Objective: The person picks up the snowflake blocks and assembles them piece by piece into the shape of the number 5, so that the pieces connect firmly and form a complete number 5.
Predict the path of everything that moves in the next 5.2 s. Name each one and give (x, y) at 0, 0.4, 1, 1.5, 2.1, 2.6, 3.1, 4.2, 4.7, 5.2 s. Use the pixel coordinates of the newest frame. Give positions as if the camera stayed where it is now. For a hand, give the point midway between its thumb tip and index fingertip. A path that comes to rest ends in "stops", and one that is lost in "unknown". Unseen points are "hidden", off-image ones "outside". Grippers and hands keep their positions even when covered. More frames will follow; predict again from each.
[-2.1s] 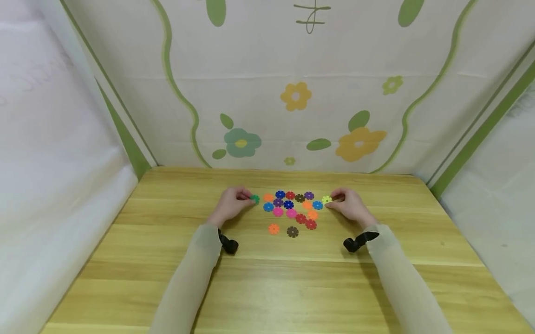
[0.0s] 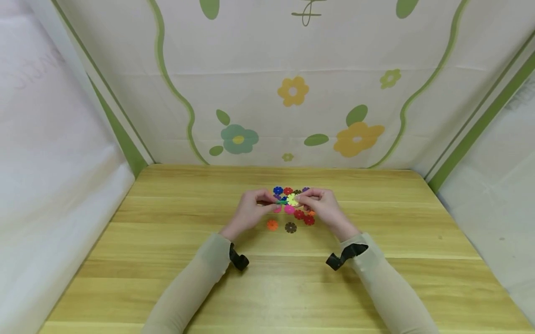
green snowflake block: (283, 202) (284, 203) (284, 203) (284, 203) (294, 198) (295, 199) (296, 198) (290, 203) stops
orange snowflake block: (272, 225) (272, 225) (272, 225) (272, 225) (272, 225) (272, 224) (274, 226) (279, 204) stops
left hand: (279, 206) (282, 205) (283, 207) (283, 205) (273, 225) (274, 227) (274, 227) (277, 203) stops

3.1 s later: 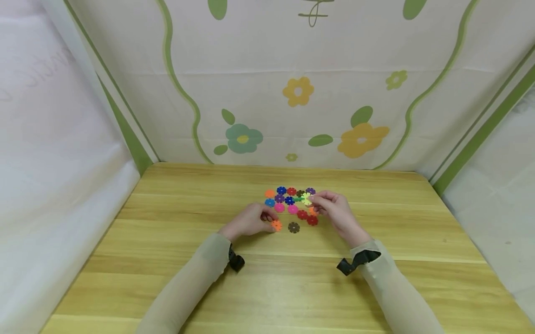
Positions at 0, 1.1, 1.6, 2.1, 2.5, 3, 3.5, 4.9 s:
orange snowflake block: (277, 225) (282, 204) (283, 206) (283, 206) (283, 206) (288, 200) stops
left hand: (277, 227) (281, 203) (281, 205) (281, 204) (281, 205) (276, 194) (271, 190) (269, 194)
right hand: (311, 199) (306, 203) (303, 204) (299, 203) (298, 208) (304, 205) stops

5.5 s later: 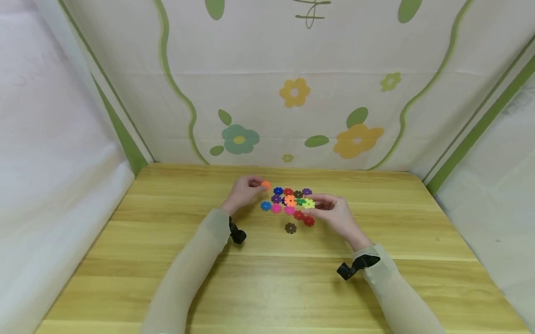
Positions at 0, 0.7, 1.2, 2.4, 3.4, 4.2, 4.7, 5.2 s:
green snowflake block: (300, 201) (299, 201) (298, 205) (302, 212) (303, 213) (300, 211) (304, 211) (307, 211)
yellow snowflake block: (308, 203) (308, 204) (306, 207) (311, 211) (311, 214) (310, 213) (312, 212) (315, 213)
orange snowflake block: (290, 200) (289, 201) (287, 206) (291, 211) (291, 213) (290, 211) (293, 210) (296, 209)
orange snowflake block: (266, 186) (273, 197) (276, 203) (282, 209) (282, 211) (281, 210) (284, 208) (288, 207)
left hand: (266, 187) (272, 199) (274, 207) (281, 213) (283, 217) (282, 216) (283, 211) (276, 208)
right hand: (306, 206) (305, 206) (304, 208) (294, 212) (295, 215) (293, 215) (295, 212) (298, 212)

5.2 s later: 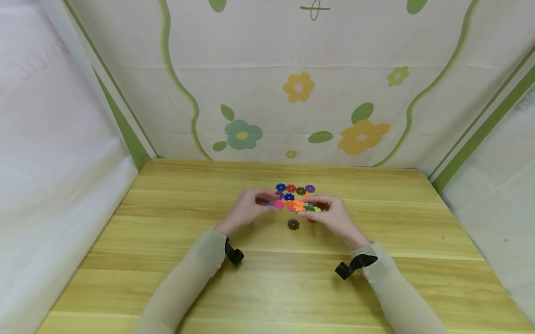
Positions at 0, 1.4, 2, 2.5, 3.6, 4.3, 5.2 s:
light blue snowflake block: (270, 203) (275, 203) (281, 205) (281, 207) (280, 210) (286, 202) (287, 200)

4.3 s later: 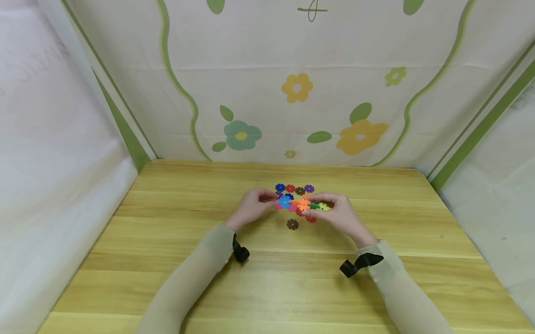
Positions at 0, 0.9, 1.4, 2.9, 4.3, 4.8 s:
green snowflake block: (313, 206) (315, 206) (316, 204) hidden (301, 234) (307, 230)
yellow snowflake block: (324, 207) (324, 206) (326, 206) (315, 226) (301, 244) (306, 239)
orange snowflake block: (303, 204) (304, 204) (306, 201) (304, 204) (299, 223) (307, 219)
orange snowflake block: (294, 202) (295, 201) (297, 198) (298, 199) (298, 213) (307, 211)
light blue snowflake block: (285, 201) (286, 200) (288, 196) (292, 193) (296, 204) (305, 201)
pink snowflake block: (278, 206) (278, 204) (276, 201) (283, 197) (288, 204) (297, 201)
left hand: (278, 201) (279, 207) (279, 204) (285, 200) (289, 208) (275, 196)

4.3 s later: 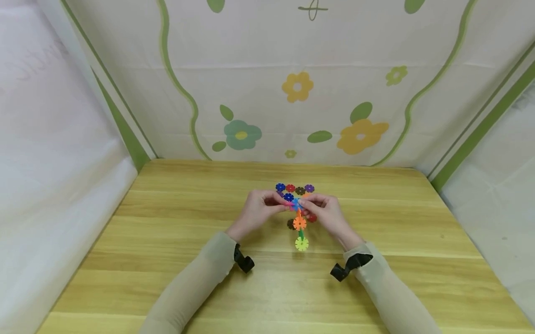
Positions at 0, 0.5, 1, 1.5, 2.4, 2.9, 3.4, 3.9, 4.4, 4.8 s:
green snowflake block: (301, 234) (307, 230) (313, 231) (313, 230) (312, 231) (312, 231) (308, 232) (307, 234) stops
yellow snowflake block: (302, 244) (306, 239) (313, 239) (313, 238) (312, 239) (312, 239) (307, 240) (306, 242) stops
orange snowflake block: (299, 223) (307, 219) (312, 219) (313, 220) (312, 221) (312, 220) (308, 221) (307, 223) stops
orange snowflake block: (298, 213) (307, 211) (313, 210) (313, 211) (313, 212) (312, 210) (308, 211) (307, 213) stops
light blue snowflake block: (297, 204) (306, 201) (311, 200) (312, 200) (312, 201) (311, 201) (307, 202) (306, 204) stops
pink snowflake block: (288, 204) (297, 201) (302, 201) (303, 201) (302, 202) (302, 202) (298, 203) stops
purple snowflake block: (278, 194) (278, 194) (278, 194) (279, 194) (279, 196) (282, 200) (286, 206) stops
left hand: (289, 208) (275, 196) (277, 193) (279, 195) (279, 196) (282, 198) (284, 203) stops
right hand: (301, 204) (309, 199) (315, 199) (316, 199) (315, 200) (314, 200) (311, 201) (309, 203) stops

